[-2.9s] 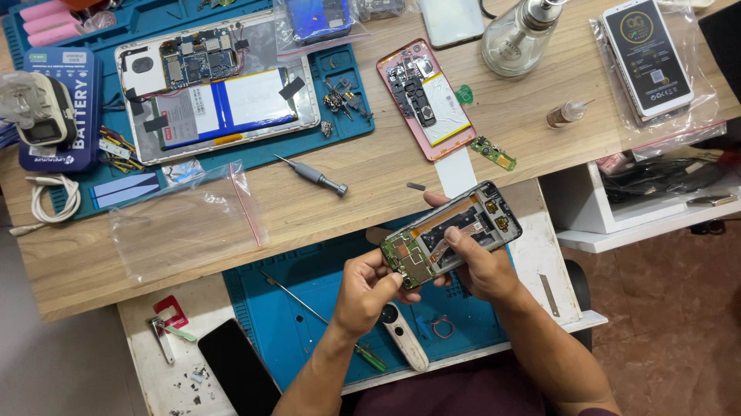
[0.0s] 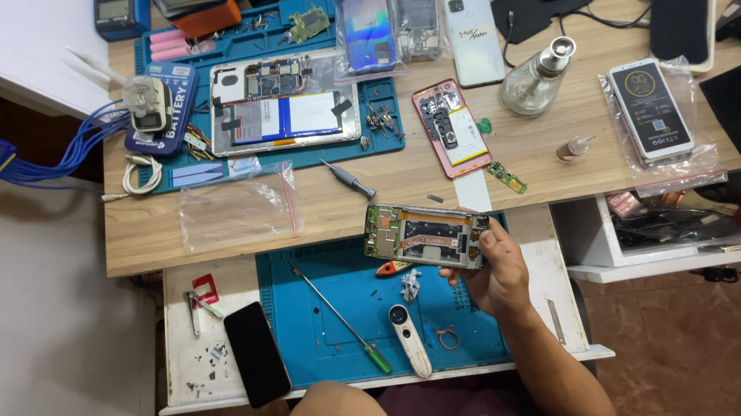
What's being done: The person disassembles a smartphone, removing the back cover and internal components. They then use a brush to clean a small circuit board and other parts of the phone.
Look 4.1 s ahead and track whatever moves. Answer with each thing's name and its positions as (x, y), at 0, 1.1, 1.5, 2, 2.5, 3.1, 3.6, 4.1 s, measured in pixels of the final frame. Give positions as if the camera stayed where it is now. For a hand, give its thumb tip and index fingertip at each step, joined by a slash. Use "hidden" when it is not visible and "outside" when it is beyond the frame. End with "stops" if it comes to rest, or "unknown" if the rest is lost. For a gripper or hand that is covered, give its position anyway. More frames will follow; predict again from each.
opened smartphone frame with green motherboard: (426, 236) (395, 249) (414, 255) (423, 258) stops
left hand: outside (355, 232)/(401, 211) (377, 237)/(423, 219) (390, 242)/(433, 229) (399, 247)/(437, 232) (396, 244)/(442, 236) (411, 242)/(427, 229) (422, 250)/(430, 228)
right hand: (490, 235)/(461, 213) (455, 244)/(450, 223) (455, 240)/(448, 213) (451, 247)/(447, 214) (447, 248)/(444, 231) (450, 246)/(444, 223) (449, 238)/(451, 199) (436, 242)/(444, 199)

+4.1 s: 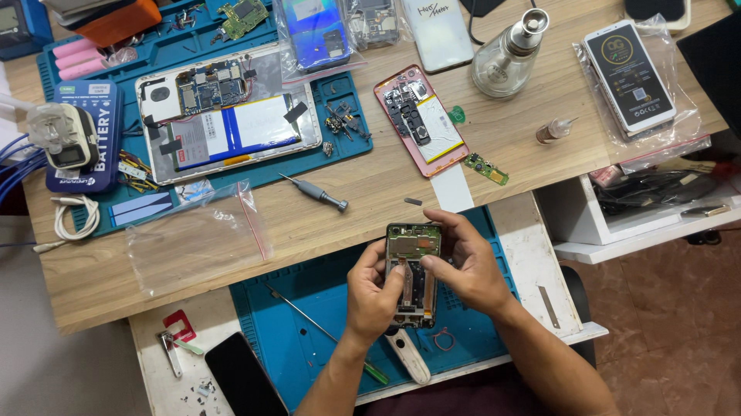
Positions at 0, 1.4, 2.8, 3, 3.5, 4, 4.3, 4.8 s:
opened smartphone frame with green motherboard: (412, 275) (423, 282) (425, 282) (428, 283) (400, 260) (392, 262) (379, 242) (399, 233)
left hand: (403, 265)/(409, 240) (412, 280)/(420, 240) (413, 279)/(421, 237) (417, 281)/(424, 240) (387, 256)/(382, 221) (375, 246)/(376, 237) (358, 243)/(355, 224) (381, 258)/(380, 229)
right hand: (418, 257)/(421, 206) (416, 262)/(415, 219) (420, 259)/(418, 210) (423, 258)/(421, 211) (428, 249)/(425, 204) (414, 271)/(404, 238) (387, 292)/(405, 219) (409, 270)/(422, 214)

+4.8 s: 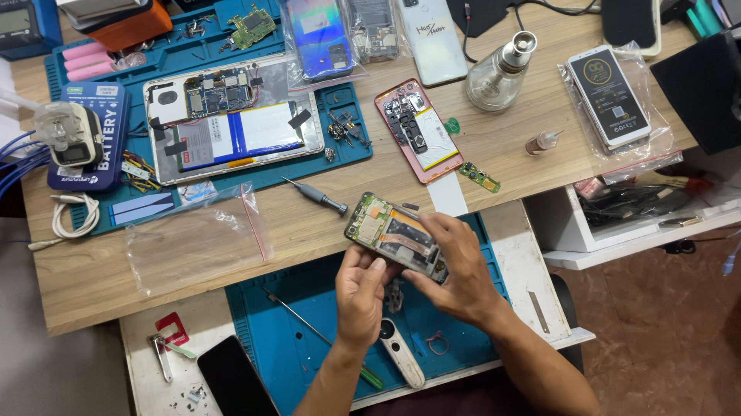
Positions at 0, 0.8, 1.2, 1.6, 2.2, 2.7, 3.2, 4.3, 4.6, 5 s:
opened smartphone frame with green motherboard: (397, 237) (388, 202) stops
small green circuit board: (478, 177) (478, 177) (478, 177) (478, 177) (480, 189) (417, 255) (403, 267) (403, 264) (399, 263) (395, 265)
left hand: (381, 259)/(380, 232) (347, 261)/(342, 239) (353, 262)/(354, 244) (360, 263)/(363, 246) (359, 262)/(363, 245) (385, 266)/(386, 244) (386, 269)/(388, 259) (382, 266)/(392, 257) (381, 263)/(388, 267) (372, 260)/(379, 265)
right hand: (407, 272)/(422, 217) (386, 244)/(408, 198) (490, 195)/(499, 163) (492, 192)/(518, 148) (489, 210)/(490, 199) (447, 270)/(443, 264) (424, 276)/(422, 275) (422, 270)/(425, 262) (421, 273)/(419, 262) (401, 293)/(414, 264)

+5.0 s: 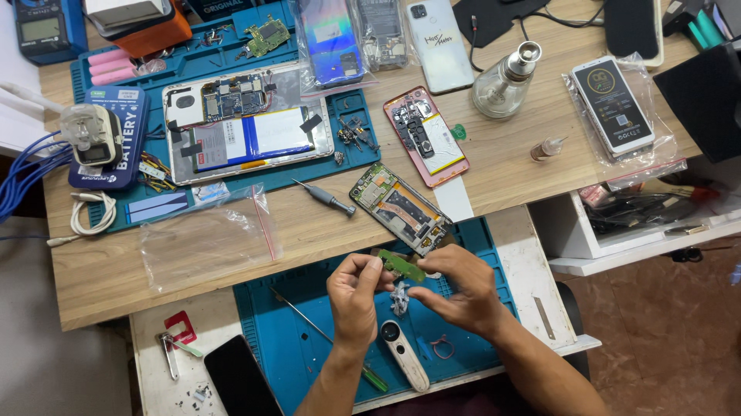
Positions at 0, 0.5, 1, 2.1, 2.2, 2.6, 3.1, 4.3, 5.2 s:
small green circuit board: (401, 266) (403, 268) (368, 253) (372, 259) (372, 259) (376, 263) (384, 266) (376, 262) (339, 253)
small needle-tip dropper bottle: (546, 149) (546, 149) (553, 147) (390, 267) (389, 267) (385, 262) (382, 252) (463, 210) (509, 174)
paintbrush with orange-tipped wooden handle: (417, 266) (417, 266) (417, 266) (417, 266) (417, 266) (417, 266) (417, 266) (417, 266) (404, 275)
left hand: (378, 261)/(385, 266) (396, 275)/(392, 258) (355, 255)/(354, 232) (359, 258)/(365, 228) (359, 258)/(365, 228) (361, 262)/(366, 231) (367, 265)/(374, 234) (362, 262)/(366, 231) (324, 254)/(326, 222)
right hand: (406, 293)/(419, 264) (410, 292)/(421, 269) (522, 168)/(572, 130) (409, 265)/(380, 271) (408, 266)/(380, 272) (410, 260)/(382, 267) (410, 242)/(381, 248) (457, 209)/(467, 184) (420, 271)/(406, 268)

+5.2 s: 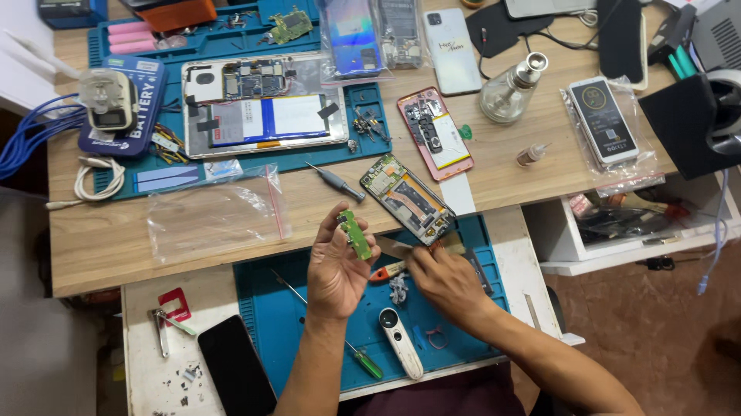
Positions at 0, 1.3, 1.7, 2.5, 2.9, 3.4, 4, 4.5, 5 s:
small green circuit board: (354, 235) (393, 251) (395, 252) (398, 242) (391, 252) (395, 241) (396, 239) (394, 239) (388, 253)
paintbrush with orange-tipped wooden handle: (411, 263) (442, 245) (443, 243) (445, 272) (452, 245) (436, 294) (445, 275) (440, 287) (442, 269)
left hand: (341, 233)/(344, 204) (381, 244)/(389, 218) (382, 244)/(394, 221) (383, 241)/(399, 221) (383, 239)/(398, 220) (381, 237)/(397, 219) (383, 239)/(398, 222) (380, 238)/(396, 219) (380, 237)/(401, 224)
right hand: (427, 261)/(413, 257) (443, 254)/(446, 243) (439, 263)/(442, 251) (443, 285)/(444, 270) (450, 257)/(453, 244) (429, 306)/(430, 301) (439, 286)/(441, 275) (433, 301)/(434, 293) (439, 282)/(445, 270)

